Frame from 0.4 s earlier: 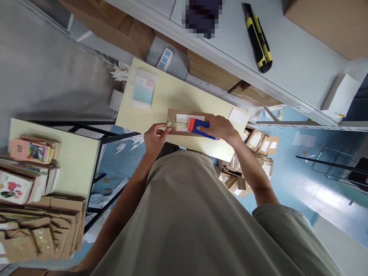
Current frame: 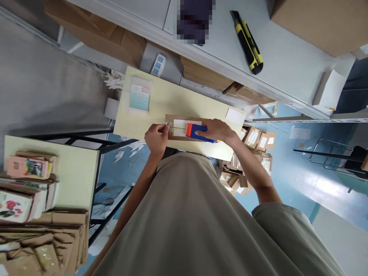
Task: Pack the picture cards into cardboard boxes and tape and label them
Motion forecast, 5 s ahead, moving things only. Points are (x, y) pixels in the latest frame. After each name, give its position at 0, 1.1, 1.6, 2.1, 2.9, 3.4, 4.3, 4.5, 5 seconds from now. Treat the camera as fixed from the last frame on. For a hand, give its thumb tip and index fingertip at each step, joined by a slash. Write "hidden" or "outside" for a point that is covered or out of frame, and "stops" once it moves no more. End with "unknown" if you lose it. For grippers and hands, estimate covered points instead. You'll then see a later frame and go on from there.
small brown cardboard box: (185, 128) (182, 122) (189, 126) (189, 126) (186, 124) (184, 122) (180, 114) (180, 114) (183, 105)
orange and blue tape dispenser: (201, 132) (218, 129) (246, 116) (304, 55) (293, 59) stops
left hand: (168, 124)/(167, 128) (163, 118)/(163, 123) (212, 107)/(211, 95) (286, 95)/(300, 78) (162, 120)/(163, 122) (164, 120)/(165, 121) (156, 122)/(160, 120) (159, 111)/(162, 106) (156, 101)/(161, 106)
right hand: (197, 133)/(200, 129) (213, 131)/(219, 131) (241, 122)/(247, 119) (284, 72)/(294, 62) (202, 127)/(205, 127) (202, 124)/(204, 129) (198, 135)/(196, 133) (201, 124)/(201, 122) (202, 123)/(203, 121)

